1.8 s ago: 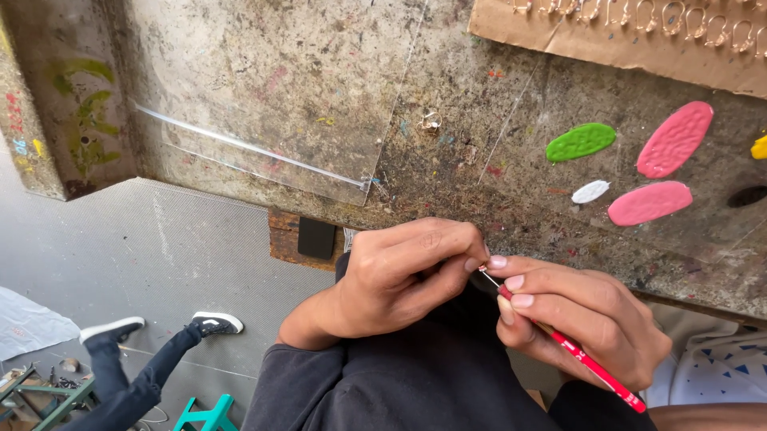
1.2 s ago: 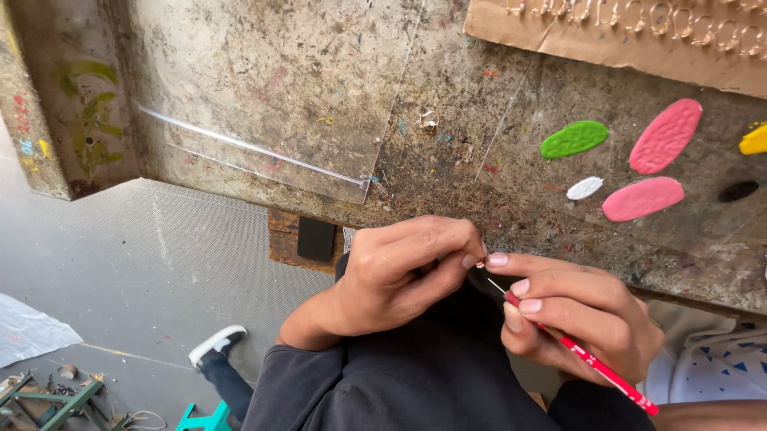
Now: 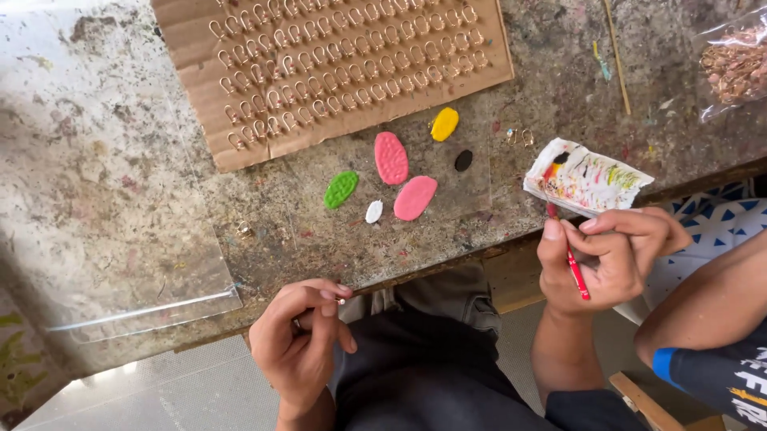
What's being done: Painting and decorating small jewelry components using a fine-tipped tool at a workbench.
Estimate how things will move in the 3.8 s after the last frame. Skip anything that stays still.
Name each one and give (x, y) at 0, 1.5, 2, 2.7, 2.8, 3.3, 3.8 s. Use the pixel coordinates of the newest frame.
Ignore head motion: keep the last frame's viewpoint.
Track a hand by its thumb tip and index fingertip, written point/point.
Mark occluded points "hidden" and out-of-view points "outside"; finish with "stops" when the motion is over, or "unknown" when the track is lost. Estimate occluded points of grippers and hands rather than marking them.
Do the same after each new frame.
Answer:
red fine-tipped tool: (569, 255) (515, 150) (532, 195) (400, 322) stops
left hand: (324, 296)/(329, 307) (325, 297)/(324, 304) (322, 293)/(325, 296) stops
right hand: (556, 221)/(565, 242) (462, 130)/(477, 138) (462, 185)/(477, 181) (357, 316)/(363, 312) stops

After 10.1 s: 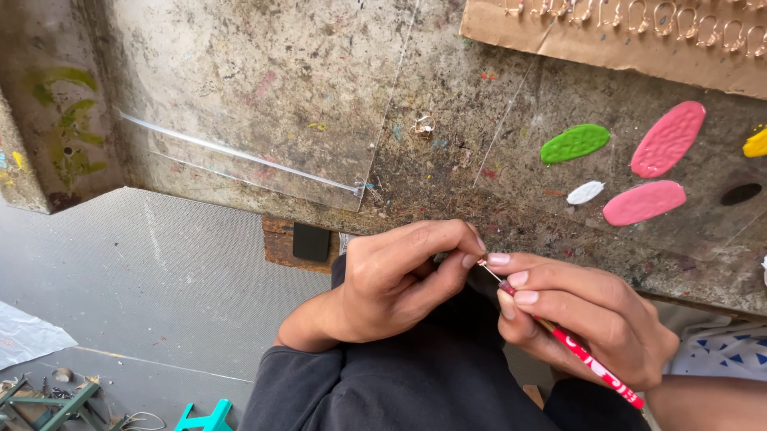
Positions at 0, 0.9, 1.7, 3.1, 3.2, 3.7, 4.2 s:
red fine-tipped tool: (563, 338) (639, 366) outside (593, 322) (593, 322) (590, 323) (625, 338)
right hand: (505, 305)/(526, 300) (585, 305)/(606, 317) outside (520, 269)/(532, 288) (521, 270)/(532, 286) (519, 271)/(531, 287) (551, 292)/(573, 294)

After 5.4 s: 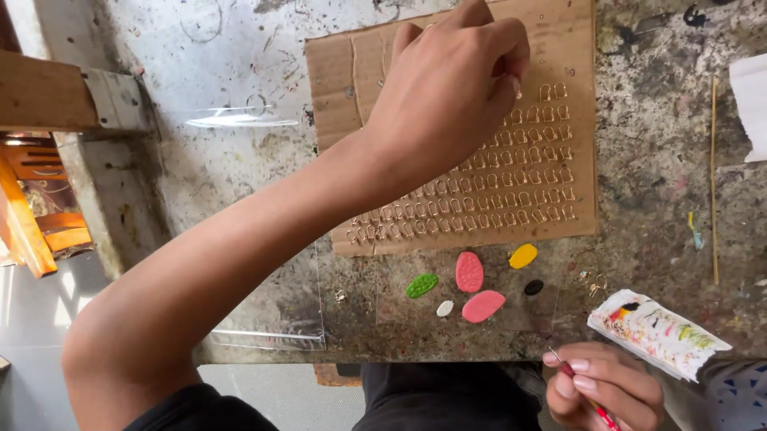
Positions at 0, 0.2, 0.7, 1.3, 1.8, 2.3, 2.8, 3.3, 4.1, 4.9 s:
red fine-tipped tool: (587, 395) (588, 391) (589, 391) (590, 394) (598, 407) (595, 422) (596, 426) outside (548, 402) (506, 355)
small gold jewelry piece: (519, 95) (528, 90) (535, 90) (536, 93) (529, 102) (529, 102) hidden hidden hidden hidden
small gold jewelry piece: (340, 296) (340, 296) (340, 296) (340, 296) (340, 296) hidden hidden hidden (419, 391) (412, 373)
left hand: (491, 80)/(507, 79) (504, 76)/(518, 76) (497, 78)/(511, 88) (501, 73)/(504, 87) (449, 112)/(467, 100) (320, 346)/(311, 341) (320, 333)/(328, 332) (390, 401)/(391, 401) (411, 411)/(405, 411) (394, 389)/(395, 391)
right hand: (561, 370)/(584, 380) (564, 370)/(581, 379) (564, 373)/(583, 380) (564, 373)/(587, 382) (567, 382)/(588, 385) (572, 391)/(593, 387) (569, 389)/(588, 385) (636, 389)/(651, 403) (523, 361)/(528, 373) (482, 323)/(494, 337)

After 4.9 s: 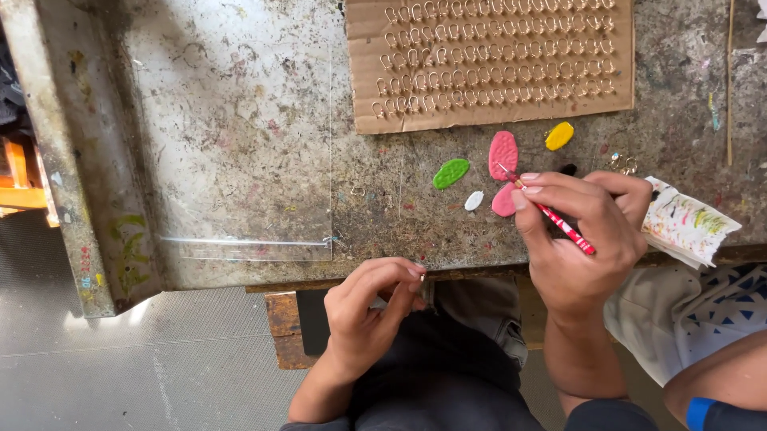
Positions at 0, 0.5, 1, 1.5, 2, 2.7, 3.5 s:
red fine-tipped tool: (546, 211) (560, 220) (475, 295) stops
small gold jewelry piece: (422, 277) (413, 271) (408, 268) stops
left hand: (411, 280)/(413, 281) (404, 270)/(401, 272) (396, 269)/(391, 269) stops
right hand: (519, 182)/(533, 192) (533, 197)/(553, 203) (430, 278)/(443, 280) stops

